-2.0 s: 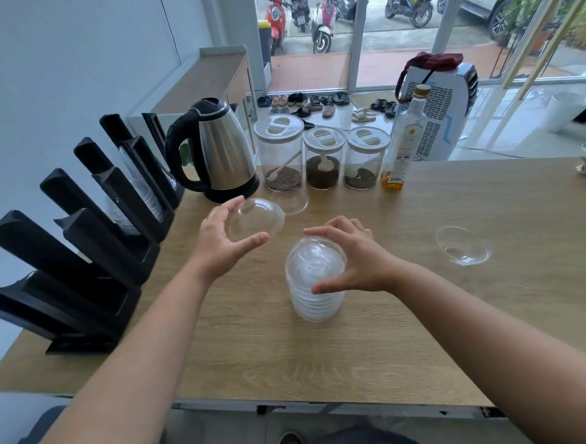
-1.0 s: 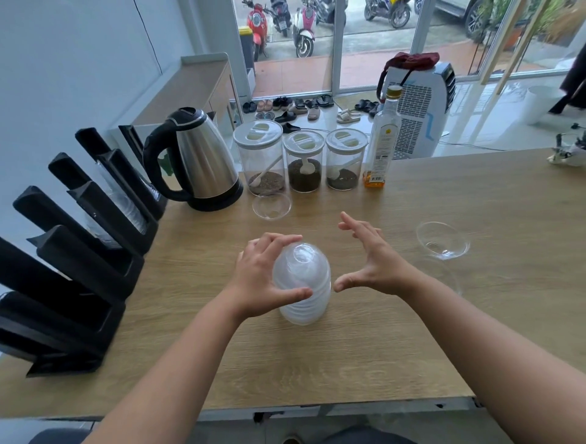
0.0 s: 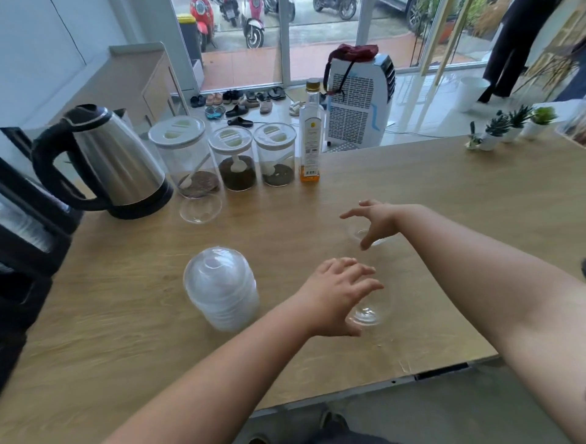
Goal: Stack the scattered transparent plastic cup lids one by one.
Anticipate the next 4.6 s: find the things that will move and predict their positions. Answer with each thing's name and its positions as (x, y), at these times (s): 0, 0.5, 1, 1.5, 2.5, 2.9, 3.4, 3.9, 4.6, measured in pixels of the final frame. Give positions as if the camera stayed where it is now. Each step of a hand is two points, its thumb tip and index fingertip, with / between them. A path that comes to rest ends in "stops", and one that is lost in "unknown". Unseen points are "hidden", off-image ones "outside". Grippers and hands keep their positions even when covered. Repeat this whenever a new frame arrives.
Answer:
clear plastic dome lid: (369, 303) (358, 265) (318, 267) (320, 242) (211, 270) hidden hidden hidden hidden
clear plastic dome lid: (366, 230) (373, 221) (378, 220) (360, 212) (205, 235) (198, 272) hidden hidden hidden
clear plastic dome lid: (201, 208) (201, 208) (201, 208) (201, 208) (201, 208) (201, 208) (201, 208) (182, 220) (186, 228)
left hand: (360, 330)/(380, 283) (351, 283)/(358, 249) (334, 279)/(306, 250) (339, 262)/(307, 218) (238, 293)/(198, 240) (228, 318)/(180, 248) (188, 238)/(193, 221) (179, 233)/(191, 224) (150, 250)/(144, 223)
right hand: (361, 250)/(341, 215) (369, 229)/(371, 201) (369, 235)/(378, 207) (355, 227)/(364, 200) (223, 272)/(218, 205) (213, 304)/(201, 236) (216, 304)/(202, 238) (215, 308)/(202, 238) (187, 259)/(195, 198)

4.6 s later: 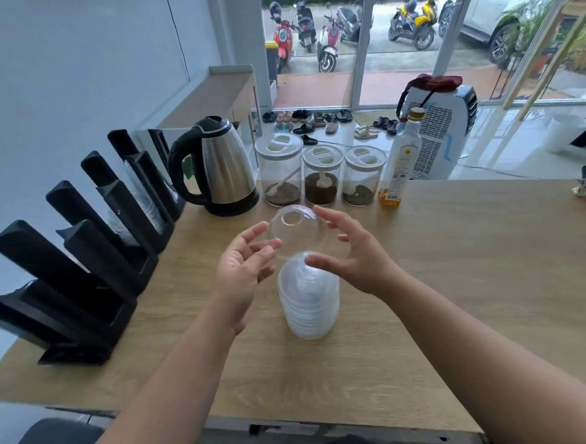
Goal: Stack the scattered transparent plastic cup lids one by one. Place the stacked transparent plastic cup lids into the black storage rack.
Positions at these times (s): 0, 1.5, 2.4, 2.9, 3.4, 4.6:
stack of clear plastic dome lids: (309, 297) (309, 295) (301, 290) (308, 281) (308, 228) (27, 90)
left hand: (270, 248)/(268, 223) (276, 265)/(319, 272) (267, 262)/(312, 271) (278, 257)/(322, 268) (273, 201)/(291, 207) outside/(9, 79)
right hand: (305, 262)/(312, 208) (329, 259)/(316, 276) (317, 254)/(307, 273) (325, 245)/(316, 263) (336, 187)/(324, 214) (26, 26)/(24, 97)

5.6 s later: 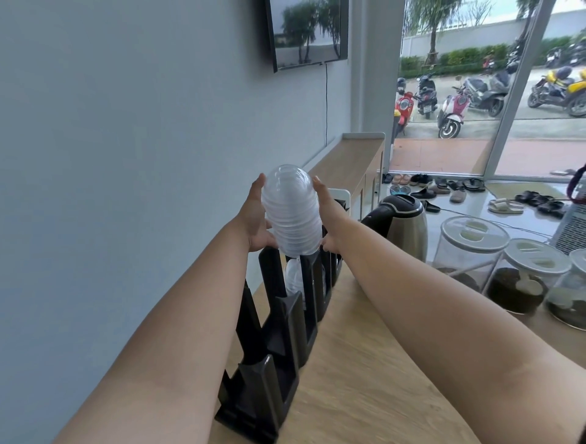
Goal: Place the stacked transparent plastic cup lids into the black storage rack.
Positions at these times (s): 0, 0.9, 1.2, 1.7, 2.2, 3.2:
stack of clear plastic dome lids: (292, 211) (294, 214) (294, 216) (293, 224) (296, 229) (292, 230)
left hand: (266, 176)/(296, 201) (279, 184)/(301, 211) (273, 185)/(295, 209) (269, 199)/(282, 212) (271, 203)/(279, 208) (261, 206)/(272, 217)
right hand: (318, 178)/(295, 206) (314, 182)/(313, 211) (319, 185)/(322, 211) (317, 197)/(315, 224) (320, 205)/(318, 216) (311, 196)/(315, 209)

